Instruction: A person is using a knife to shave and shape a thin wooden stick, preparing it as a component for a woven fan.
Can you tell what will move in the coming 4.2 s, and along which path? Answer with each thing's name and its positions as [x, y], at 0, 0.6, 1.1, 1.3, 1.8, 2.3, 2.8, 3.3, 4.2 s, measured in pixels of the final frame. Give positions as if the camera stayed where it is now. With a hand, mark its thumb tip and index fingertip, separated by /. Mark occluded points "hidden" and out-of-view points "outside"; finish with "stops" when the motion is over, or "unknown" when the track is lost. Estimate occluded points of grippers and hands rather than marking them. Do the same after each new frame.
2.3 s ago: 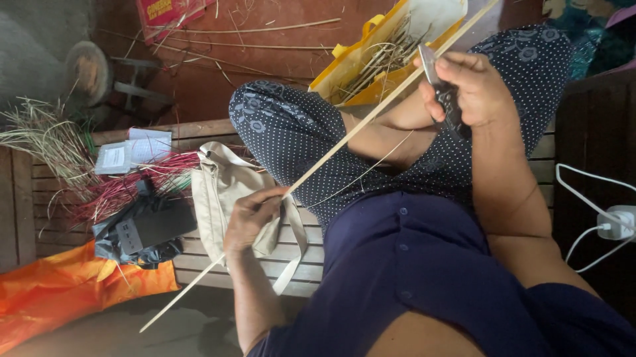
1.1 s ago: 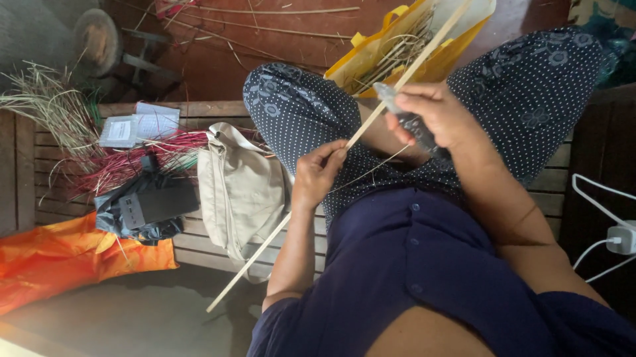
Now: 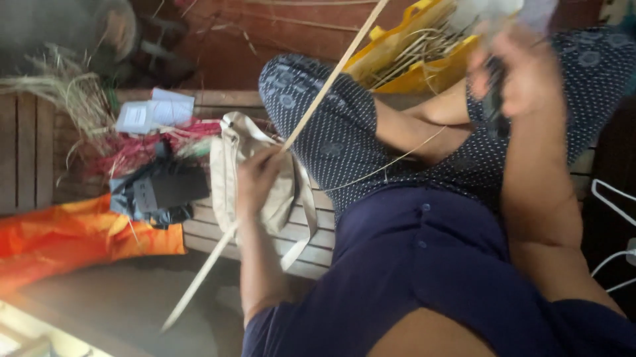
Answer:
thin wooden stick: [283, 152] [365, 132] [381, 130] [382, 135] [370, 143] [388, 139] [380, 143] [390, 124] [363, 137]
black-handled knife: [494, 81] [499, 60] [426, 125] [437, 117] [487, 68] [428, 131] [479, 86] [406, 158] [477, 74]
left hand: [280, 157]/[284, 150] [332, 165]/[335, 160] [369, 146]/[374, 143] [364, 157]/[369, 156] [343, 175]/[349, 163] [367, 166]/[375, 151] [343, 186]/[348, 173] [372, 153]/[372, 143] [318, 184]/[317, 178]
right hand: [496, 37]/[477, 32] [497, 3]/[502, 22] [420, 108]/[412, 112] [427, 101]/[419, 110] [483, 32]/[467, 30] [416, 118]/[414, 137] [468, 59]/[466, 74] [384, 143]/[381, 154] [468, 51]/[456, 61]

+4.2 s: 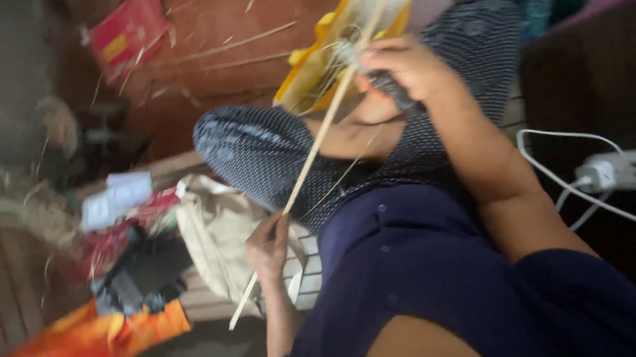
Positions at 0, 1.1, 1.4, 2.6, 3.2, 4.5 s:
thin wooden stick: [310, 161] [303, 131] [325, 159] [314, 162] [315, 165] [302, 185]
black-handled knife: [378, 77] [327, 174] [344, 158] [339, 163] [357, 116] [344, 129]
left hand: [283, 218]/[281, 213] [306, 182]/[300, 175] [314, 186]/[318, 182] [309, 185]/[313, 186] [300, 206]/[301, 203] [298, 195]/[304, 191]
right hand: [361, 62]/[356, 72] [312, 168]/[296, 168] [328, 150]/[315, 160] [314, 156]/[315, 167] [337, 101]/[335, 108] [328, 115]/[324, 126]

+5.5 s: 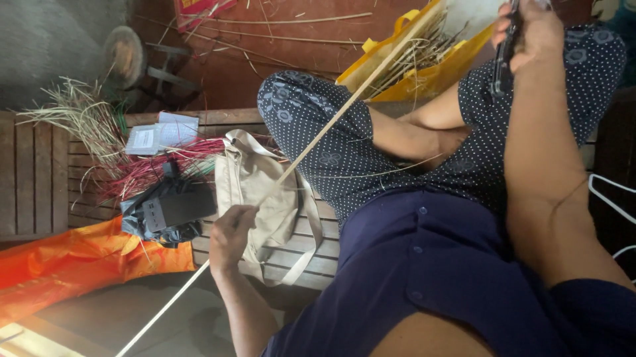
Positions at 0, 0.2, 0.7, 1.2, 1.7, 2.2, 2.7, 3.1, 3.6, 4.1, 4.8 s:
thin wooden stick: [279, 182] [283, 162] [378, 104] [354, 147] [352, 168] [363, 147] [338, 174] [310, 177] [258, 168] [384, 88] [326, 166]
black-handled knife: [508, 45] [454, 87] [394, 136] [395, 137] [435, 101] [410, 126] [441, 96] [452, 73] [472, 58] [399, 121] [448, 83]
left hand: [253, 212]/[255, 214] [281, 168]/[282, 167] [361, 127]/[367, 124] [349, 152]/[356, 146] [347, 173]/[351, 172] [357, 152]/[362, 146] [321, 197]/[326, 192] [288, 201]/[294, 197] [250, 179]/[253, 177] [370, 108]/[377, 99] [317, 178]/[324, 166]
right hand: outside/[508, 3] [447, 45]/[432, 39] [377, 119]/[368, 123] [380, 121]/[373, 130] [420, 82]/[418, 86] [398, 112]/[384, 113] [428, 79]/[418, 80] [435, 44]/[438, 58] [474, 16]/[466, 26] [383, 102]/[370, 100] [439, 64]/[434, 68]

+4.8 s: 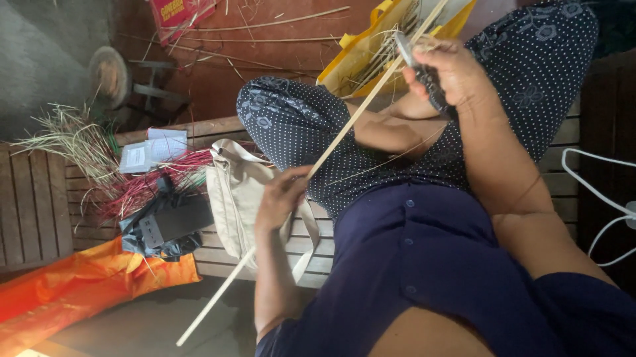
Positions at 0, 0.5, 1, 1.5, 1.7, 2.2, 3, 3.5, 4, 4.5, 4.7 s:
thin wooden stick: [314, 170] [272, 178] [346, 106] [324, 156] [312, 167] [284, 164] [345, 132] [331, 157] [311, 160] [303, 148] [340, 124]
black-handled knife: [424, 76] [458, 61] [367, 134] [394, 107] [404, 95] [435, 62] [377, 132] [414, 104] [452, 67] [406, 99] [378, 130]
left hand: [306, 182]/[312, 170] [242, 211]/[250, 197] [334, 132]/[337, 125] [324, 160]/[327, 153] [308, 174]/[308, 169] [247, 198]/[251, 192] [339, 137]/[345, 125] [308, 185]/[312, 170] [264, 204]/[272, 193] [301, 155]/[300, 145] [336, 129]/[341, 122]
right hand: [413, 58]/[409, 63] [448, 11]/[446, 21] [348, 119]/[344, 120] [378, 86]/[377, 96] [389, 73]/[385, 82] [423, 32]/[414, 38] [364, 117]/[351, 118] [401, 85]/[385, 89] [446, 38]/[428, 43] [387, 76]/[387, 94] [358, 114]/[349, 110]

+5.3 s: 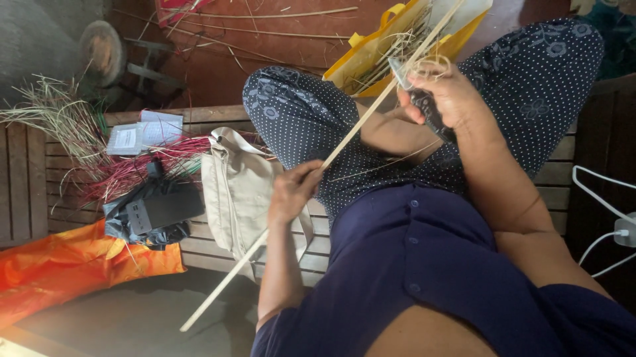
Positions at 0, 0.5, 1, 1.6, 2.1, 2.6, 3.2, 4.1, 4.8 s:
thin wooden stick: [326, 164] [276, 178] outside outside [90, 85] [158, 108] [361, 112] [365, 120] [349, 132]
black-handled knife: [420, 99] [456, 73] [464, 62] [456, 75] [456, 68] [409, 99] [435, 71] [404, 111] [416, 92]
left hand: [319, 174]/[324, 163] [251, 201]/[255, 192] outside outside unknown
right hand: [406, 79]/[399, 81] [446, 37]/[435, 36] [468, 22]/[463, 29] [456, 30]/[452, 43] [456, 31]/[450, 41] [398, 72]/[395, 88] [424, 41]/[429, 54] [388, 96]/[391, 102] [395, 68]/[398, 86]

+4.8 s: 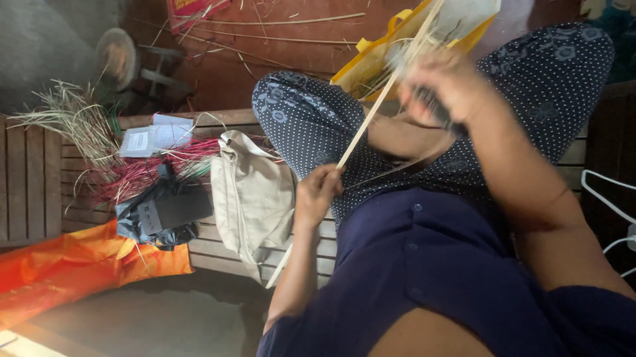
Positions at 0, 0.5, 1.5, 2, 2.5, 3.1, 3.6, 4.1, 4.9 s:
thin wooden stick: [358, 137] [366, 134] [325, 141] [239, 144] [362, 105] [358, 136] [363, 142] [356, 148] [362, 148]
black-handled knife: [425, 97] [397, 135] [526, 31] [447, 91] [382, 139] [425, 95] [399, 137] [493, 56] [442, 95]
left hand: [336, 171]/[342, 170] [351, 156]/[359, 155] [246, 217]/[252, 217] [220, 206]/[219, 196] [346, 134]/[350, 126] [341, 163]/[346, 154] [350, 161]/[356, 152] [323, 190]/[327, 182] [343, 175]/[350, 170]
right hand: [405, 74]/[408, 92] [385, 115]/[379, 125] outside unknown

